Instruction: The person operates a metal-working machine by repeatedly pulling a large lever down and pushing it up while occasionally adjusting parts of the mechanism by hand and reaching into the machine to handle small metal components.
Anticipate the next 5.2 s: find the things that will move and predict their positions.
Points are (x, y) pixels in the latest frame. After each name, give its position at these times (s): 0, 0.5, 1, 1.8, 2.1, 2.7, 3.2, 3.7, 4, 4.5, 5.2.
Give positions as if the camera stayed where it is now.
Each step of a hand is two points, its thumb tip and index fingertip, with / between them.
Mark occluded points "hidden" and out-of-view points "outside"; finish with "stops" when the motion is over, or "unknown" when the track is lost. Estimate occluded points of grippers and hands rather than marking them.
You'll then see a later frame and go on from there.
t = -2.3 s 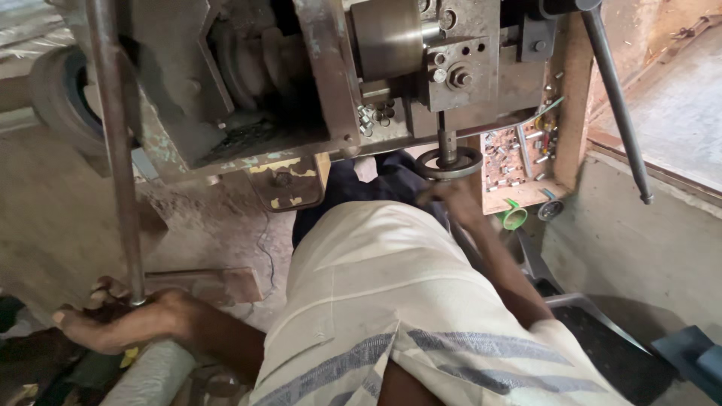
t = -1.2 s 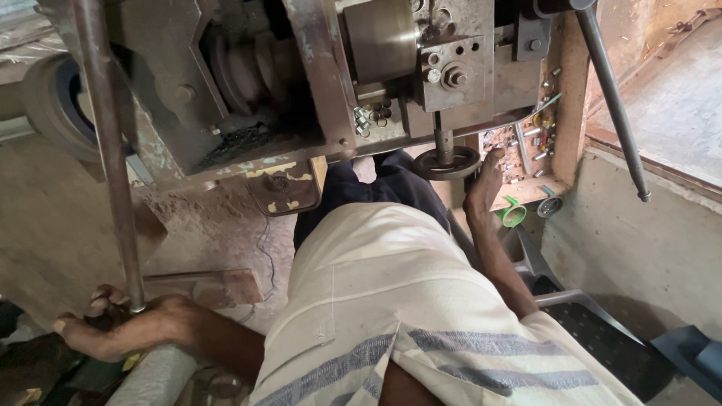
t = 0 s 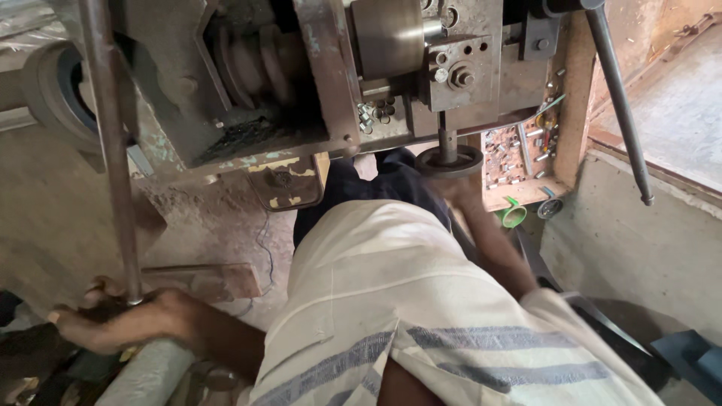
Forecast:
left hand: (55, 321)/(86, 314) (61, 318)/(87, 304) (63, 320)/(102, 307) (63, 314)/(87, 300) (71, 312)/(72, 299) (60, 318)/(97, 307) (62, 321)/(89, 307) (64, 323)/(106, 311) (71, 317)/(77, 299) (63, 314)/(81, 297) (63, 321)/(93, 307)
right hand: (427, 172)/(432, 164) (423, 185)/(423, 192) (505, 153)/(473, 172) (437, 165)/(435, 158) (437, 187)/(431, 186) (465, 177)/(454, 181) (496, 158)/(463, 160) (504, 153)/(477, 180) (465, 164)/(447, 181) (441, 190)/(435, 191) (456, 169)/(454, 155)

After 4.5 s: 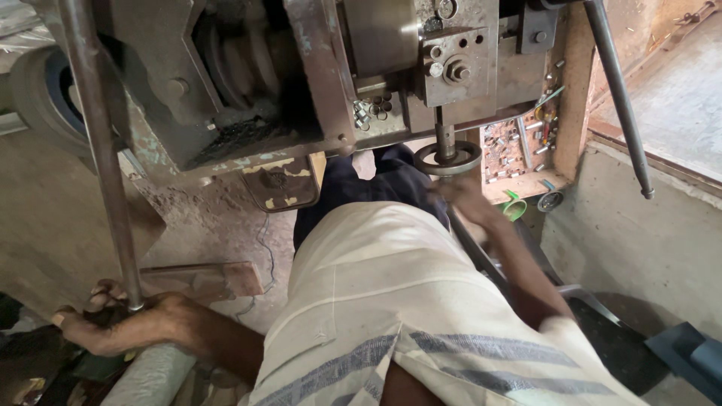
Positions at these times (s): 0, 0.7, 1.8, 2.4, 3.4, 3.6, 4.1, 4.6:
left hand: (60, 323)/(79, 305) (61, 330)/(91, 316) (60, 333)/(95, 314) (62, 321)/(79, 309) (63, 328)/(96, 313) (60, 329)/(93, 317) (65, 333)/(88, 312) (59, 325)/(69, 308)
right hand: (440, 189)/(434, 190) (455, 167)/(452, 153) (502, 145)/(474, 178) (452, 180)/(449, 187) (443, 169)/(435, 183) (491, 155)/(461, 155) (508, 151)/(473, 171) (433, 168)/(432, 166)

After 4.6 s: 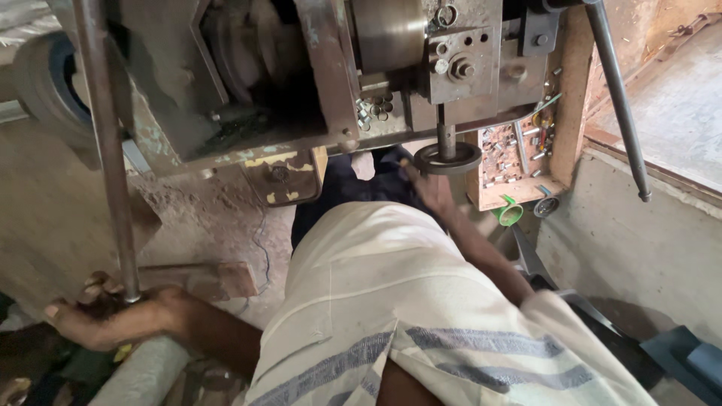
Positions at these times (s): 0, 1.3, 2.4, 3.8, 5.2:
left hand: (54, 317)/(65, 301) (58, 313)/(65, 299) (59, 308)/(68, 293) (60, 329)/(89, 303) (87, 324)/(56, 313)
right hand: (432, 165)/(431, 164) (440, 169)/(432, 182) (430, 156)/(425, 167) (464, 158)/(449, 170) (459, 172)/(452, 178)

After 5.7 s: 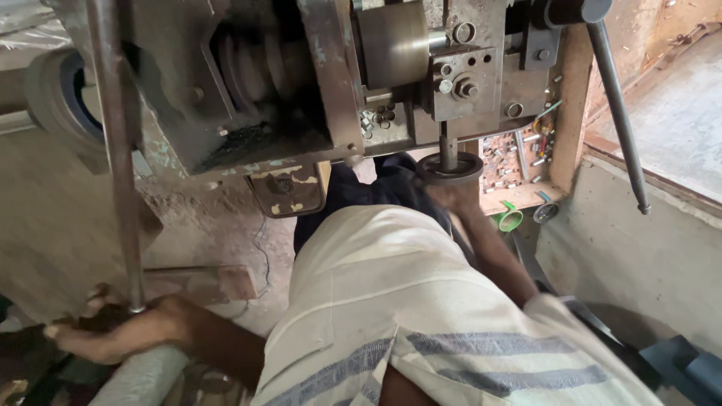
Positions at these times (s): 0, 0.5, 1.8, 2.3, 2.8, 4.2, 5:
left hand: (55, 338)/(78, 317) (50, 336)/(82, 317) (53, 332)/(73, 311) (70, 329)/(85, 307) (46, 334)/(62, 306) (42, 334)/(53, 310) (45, 336)/(64, 310)
right hand: (428, 184)/(430, 173) (435, 188)/(433, 186) (455, 169)/(452, 162) (450, 176)/(446, 169) (438, 176)/(436, 169) (422, 178)/(422, 168) (426, 193)/(426, 194)

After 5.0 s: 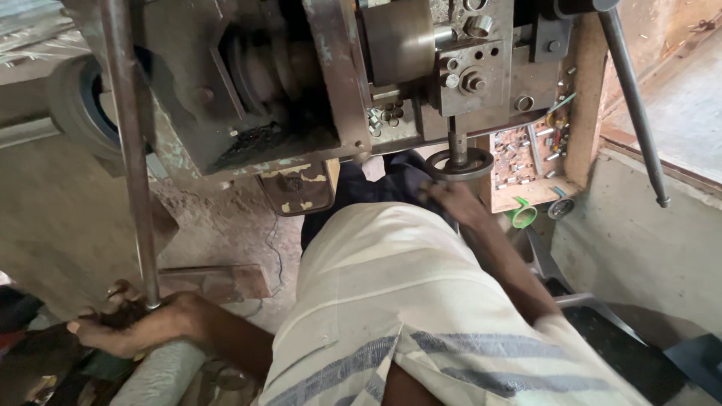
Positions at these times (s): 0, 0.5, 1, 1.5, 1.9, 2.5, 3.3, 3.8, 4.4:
left hand: (73, 331)/(89, 306) (88, 330)/(95, 308) (92, 338)/(104, 308) (78, 335)/(99, 308) (79, 328)/(100, 303) (83, 330)/(90, 305) (77, 331)/(91, 306) (75, 336)/(87, 307) (79, 330)/(102, 310)
right hand: (438, 188)/(438, 190) (479, 163)/(468, 161) (519, 152)/(481, 161) (461, 175)/(465, 172) (473, 193)/(464, 194) (444, 197)/(438, 201) (519, 154)/(480, 158) (520, 150)/(489, 179) (474, 187)/(465, 188)

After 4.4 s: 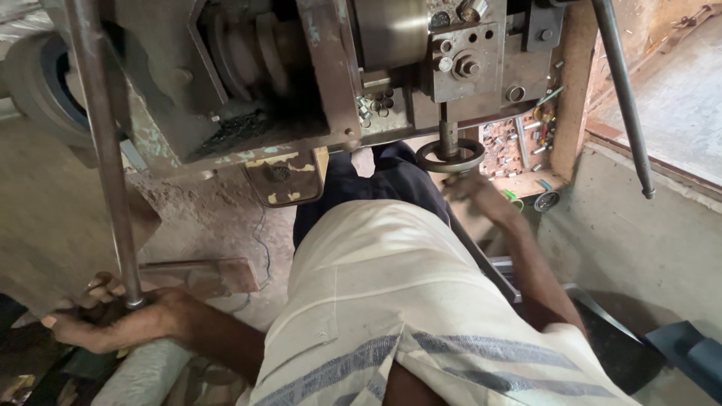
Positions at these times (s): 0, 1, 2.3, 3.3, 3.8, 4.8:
right hand: (462, 179)/(453, 179) (443, 167)/(432, 179) (465, 157)/(462, 161) (421, 166)/(422, 161) (506, 147)/(471, 151) (459, 182)/(444, 187)

